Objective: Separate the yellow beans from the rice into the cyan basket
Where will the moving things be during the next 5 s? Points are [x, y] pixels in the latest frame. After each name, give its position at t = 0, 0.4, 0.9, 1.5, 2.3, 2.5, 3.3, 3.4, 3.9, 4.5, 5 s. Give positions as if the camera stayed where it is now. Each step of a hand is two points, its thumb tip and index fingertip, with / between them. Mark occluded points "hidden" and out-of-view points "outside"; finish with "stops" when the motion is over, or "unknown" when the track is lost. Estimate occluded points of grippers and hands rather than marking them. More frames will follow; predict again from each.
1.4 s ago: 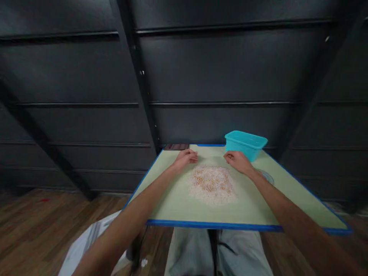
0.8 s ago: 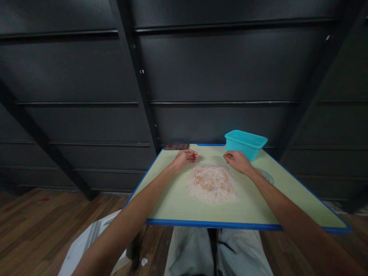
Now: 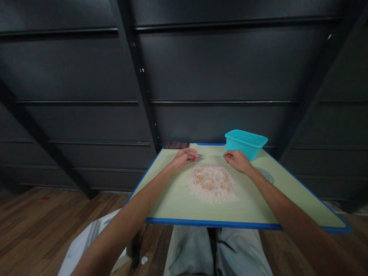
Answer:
cyan plastic basket: [246, 143] [246, 143] [246, 143] [246, 143] [246, 143] [246, 143] [246, 143] [246, 143] [246, 143] [242, 144] [227, 134]
right hand: [227, 157]/[224, 158] [227, 157]/[224, 158] [226, 157]/[224, 158] [227, 157]/[224, 159] [226, 157]/[223, 159] [226, 157]/[224, 158] [226, 156]/[223, 156] [227, 154]/[224, 154] [242, 144]/[245, 140] [252, 138]/[253, 136] [247, 139]/[249, 129]

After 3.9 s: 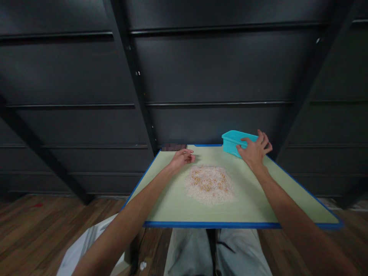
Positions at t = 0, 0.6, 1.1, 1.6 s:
cyan plastic basket: [240, 143] [239, 144] [224, 135] [223, 135]
right hand: [239, 145]/[242, 140] [249, 139]/[250, 137] [243, 140]/[245, 130] [243, 140]/[244, 130]

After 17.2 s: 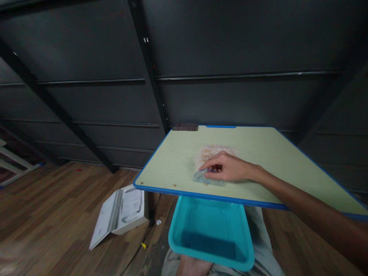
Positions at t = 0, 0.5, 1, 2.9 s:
clear plastic protractor: [207, 179] [203, 188] [182, 185] [161, 177]
right hand: [208, 176]/[200, 174] [203, 187]/[195, 183] [182, 182]/[175, 180] [162, 176]/[156, 174]

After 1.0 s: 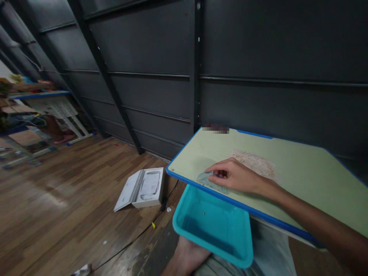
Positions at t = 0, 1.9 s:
clear plastic protractor: [212, 182] [194, 168]
right hand: [212, 179]/[205, 175] [196, 168]/[190, 164]

